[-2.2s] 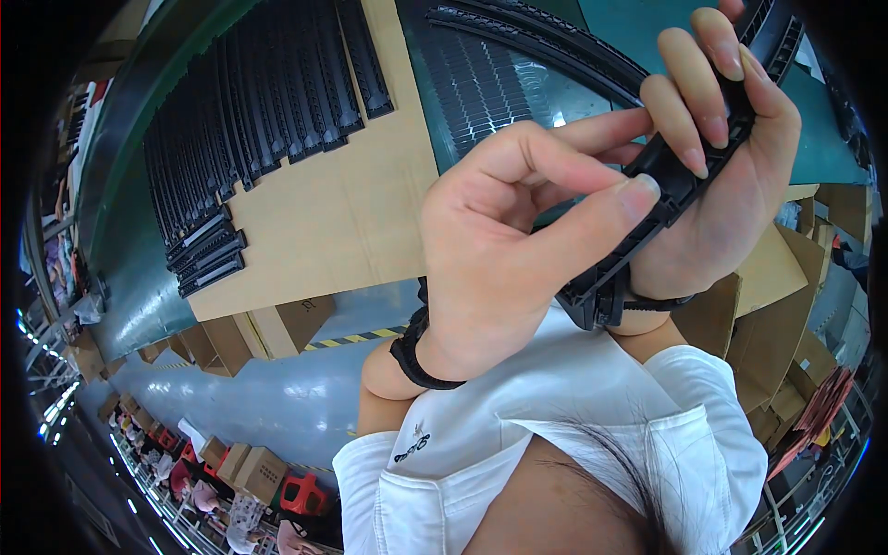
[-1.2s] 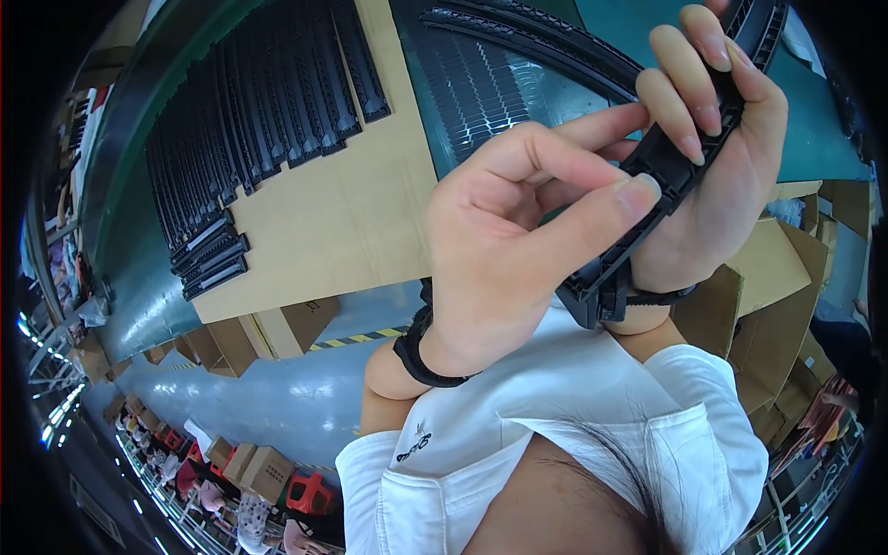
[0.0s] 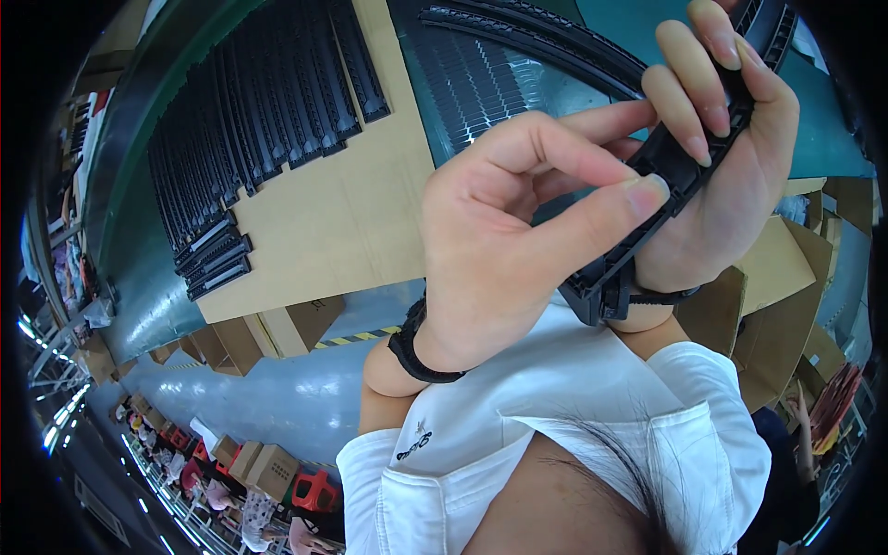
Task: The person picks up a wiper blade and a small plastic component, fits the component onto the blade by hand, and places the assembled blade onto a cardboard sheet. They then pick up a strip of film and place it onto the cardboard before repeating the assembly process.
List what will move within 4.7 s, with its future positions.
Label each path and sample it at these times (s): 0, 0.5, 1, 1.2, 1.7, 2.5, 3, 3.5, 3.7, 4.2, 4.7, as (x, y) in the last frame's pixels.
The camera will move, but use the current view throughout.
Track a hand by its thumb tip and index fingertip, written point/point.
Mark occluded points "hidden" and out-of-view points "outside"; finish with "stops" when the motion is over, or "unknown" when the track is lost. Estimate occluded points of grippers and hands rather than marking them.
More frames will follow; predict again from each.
pair of black wiper blades: (730, 105) (717, 105) (670, 96) (648, 111) (709, 124) (728, 126) (742, 122) (744, 112) (742, 118) (743, 128) (752, 126)
left hand: (647, 205)/(628, 180) (635, 199)/(611, 166) (611, 172)/(610, 177) (613, 197)/(601, 207) (542, 138)/(541, 128) (584, 130)/(585, 123) (576, 120)/(568, 114) (643, 209)/(638, 208) (639, 218)/(632, 211) (642, 222)/(626, 216) (644, 220)/(630, 203)
right hand: (738, 55)/outside (729, 50)/outside (668, 35)/outside (658, 50)/(618, 23) (709, 117)/(697, 83) (729, 109)/(714, 73) (753, 85)/(739, 55) (764, 70)/(755, 59) (765, 72)/(762, 82) (770, 83)/(770, 101) (781, 86)/(780, 97)

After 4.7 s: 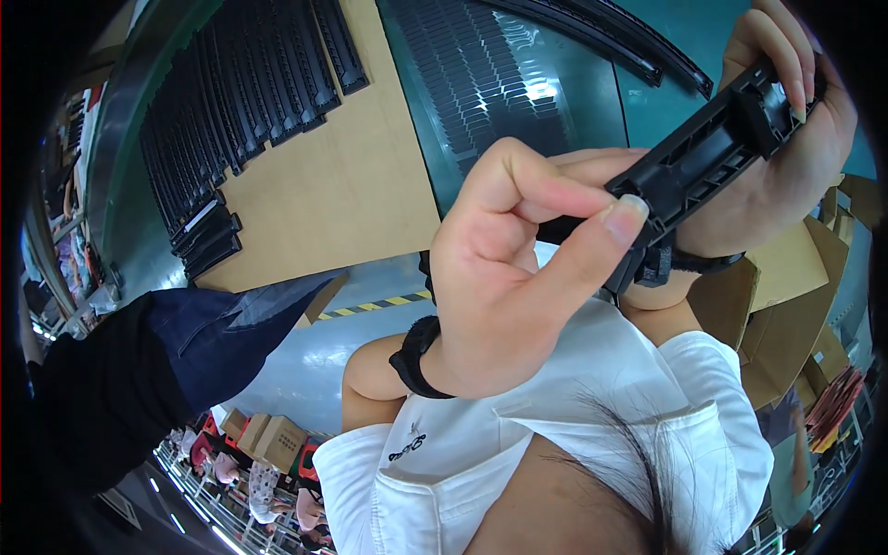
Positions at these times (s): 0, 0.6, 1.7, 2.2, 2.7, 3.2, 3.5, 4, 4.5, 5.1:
pair of black wiper blades: (781, 86) (753, 71) (339, 170) (304, 225) (306, 202) (329, 206) (310, 190) (292, 160) (296, 154) (296, 154)
pair of black wiper blades: (610, 12) (610, 12) (610, 12) (610, 12) (610, 12) (610, 12) (610, 12) (575, 13) (738, 21) (705, 57)
left hand: (615, 210)/(591, 185) (616, 252)/(542, 110) (232, 380)/(242, 332) (229, 319)/(241, 303) (238, 297)/(216, 277) (305, 323)/(273, 289) (334, 309)/(274, 249) (294, 262)/(257, 205) (493, 132)/(494, 115) (526, 92)/(533, 87)

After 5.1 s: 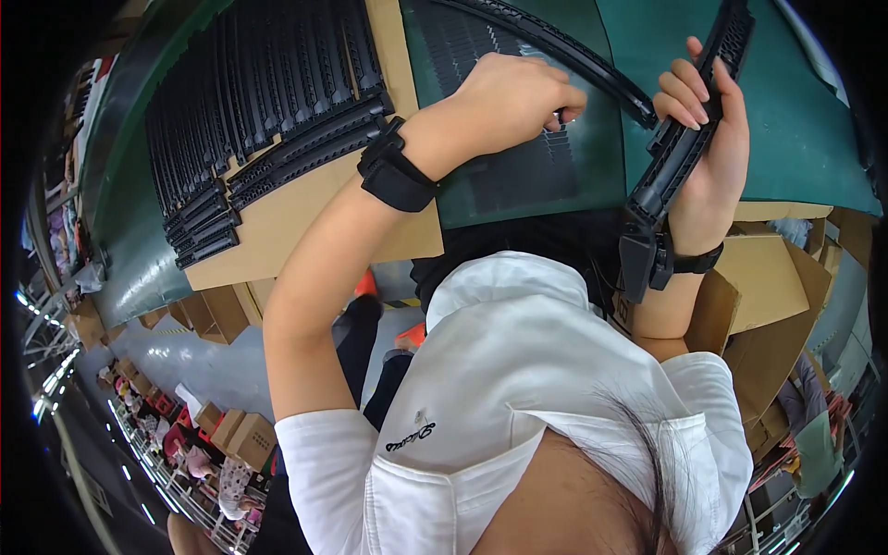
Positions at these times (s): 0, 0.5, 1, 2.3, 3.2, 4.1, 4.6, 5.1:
pair of black wiper blades: (709, 90) (703, 81) (733, 63) (753, 76) (762, 104) (768, 92) (738, 79) (753, 76)
left hand: (552, 114)/(560, 111) (537, 97)/(533, 96) (527, 86)/(523, 87) (615, 189)/(593, 169) (676, 225)/(650, 131) (699, 178)/(684, 114) (698, 135)/(682, 105) (607, 125)/(615, 121)
right hand: (723, 70)/(694, 44) (713, 48)/(697, 29) (741, 33)/(724, 19) (766, 52)/(749, 49) (784, 80)/(779, 79) (783, 72)/(782, 76) (752, 65)/(739, 52) (771, 68)/(760, 58)

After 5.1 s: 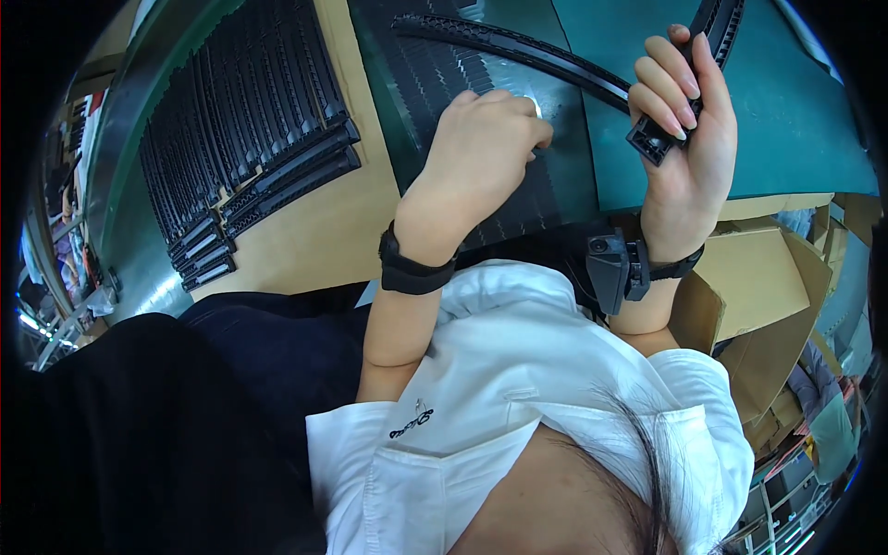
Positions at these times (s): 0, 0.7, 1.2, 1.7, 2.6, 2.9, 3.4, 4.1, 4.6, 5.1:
pair of black wiper blades: (701, 58) (725, 74) (750, 81) (816, 139) (744, 138) (737, 134) (725, 116) (674, 106) (631, 82) (561, 53)
small black pad: hidden hidden hidden (608, 332) (529, 308) (531, 299) hidden hidden hidden hidden
left hand: (528, 150)/(536, 144) (531, 172)/(529, 173) (535, 177)/(531, 179) (617, 367)/(587, 335) (524, 331)/(495, 326) (522, 316)/(494, 319) (531, 306)/(453, 233) (460, 307)/(393, 185) (470, 312)/(392, 191) (430, 311)/(359, 211)
right hand: (705, 46)/(684, 37) (733, 66)/(714, 61) (765, 82)/(751, 81) (847, 153)/(846, 161) (775, 145)/(748, 130) (764, 132)/(736, 128) (766, 121)/(735, 115) (703, 81)/(661, 102) (560, 72)/(508, 69) (443, 78)/(412, 89)

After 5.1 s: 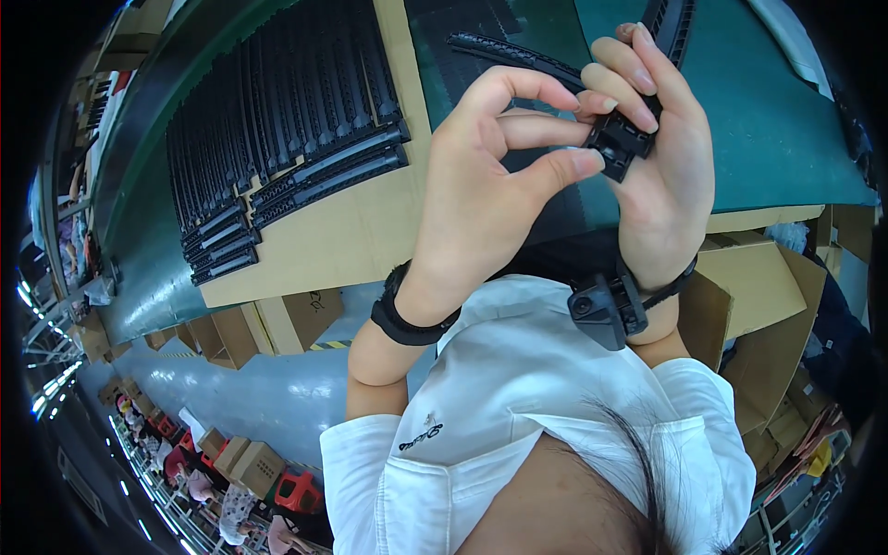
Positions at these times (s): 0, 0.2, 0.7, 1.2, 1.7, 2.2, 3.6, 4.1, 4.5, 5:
pair of black wiper blades: (660, 49) (649, 48) (625, 58) (370, 126) (323, 249) (332, 200) stops
black wiper blade: (552, 67) (552, 67) (552, 67) (552, 67) (552, 67) (556, 76) (684, 67) (675, 62) (672, 65) (710, 61)
left hand: (600, 170)/(557, 96) (597, 164)/(558, 97) (541, 201)/(495, 142) (315, 301)/(312, 273) (249, 286)/(275, 285) (286, 295)/(281, 285) (480, 251)/(478, 201) (565, 181)/(570, 179) (569, 173)/(572, 173) (603, 183)/(596, 172)
right hand: (639, 36)/(627, 35) (632, 34)/(621, 33) (567, 54)/(553, 60) (323, 266)/(329, 262) (315, 281)/(300, 247) (496, 103)/(492, 67) (657, 98)/(641, 73) (668, 101)/(650, 72) (661, 85)/(642, 58) (673, 78)/(650, 41)

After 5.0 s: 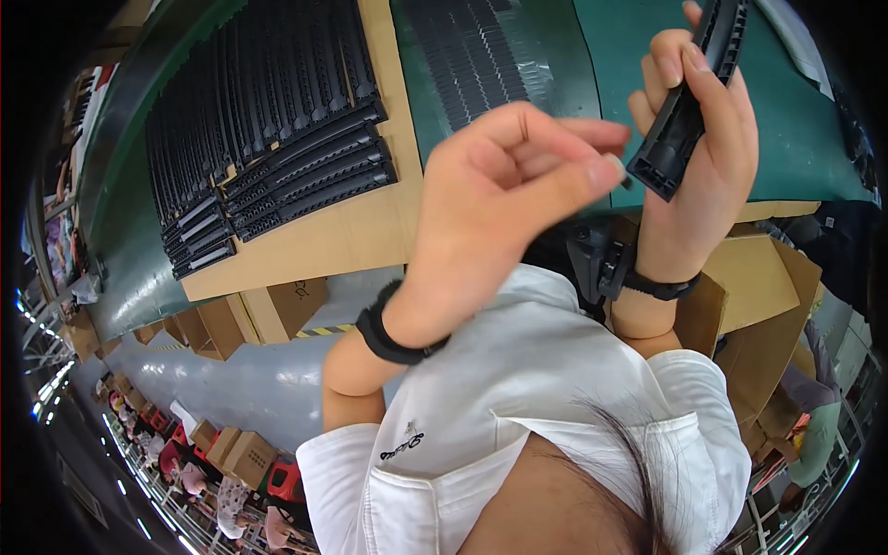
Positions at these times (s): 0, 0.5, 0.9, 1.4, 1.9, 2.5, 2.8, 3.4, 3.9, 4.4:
black wiper blade: (716, 49) (780, 87) (777, 81) (771, 77) (706, 62) (666, 63) (664, 66) (625, 76) (595, 96) (503, 106)
small black pad: (626, 182) (643, 234) (635, 240) (626, 239) hidden hidden hidden hidden hidden hidden
left hand: (612, 178)/(603, 163) (622, 253)/(613, 251) (609, 259)/(596, 253) (605, 257)/(586, 253) (593, 270)/(513, 194) (575, 253)/(494, 200) (571, 273)/(481, 209) (549, 287)/(458, 217) (538, 292)/(470, 202) (515, 311)/(464, 222)
right hand: (705, 54)/(677, 6) (773, 118)/(749, 53) (765, 121)/(735, 55) (749, 118)/(719, 58) (708, 111)/(677, 60) (688, 103)/(654, 61) (680, 112)/(646, 71) (665, 115)/(632, 80) (641, 117)/(609, 89) (566, 90)/(510, 4)

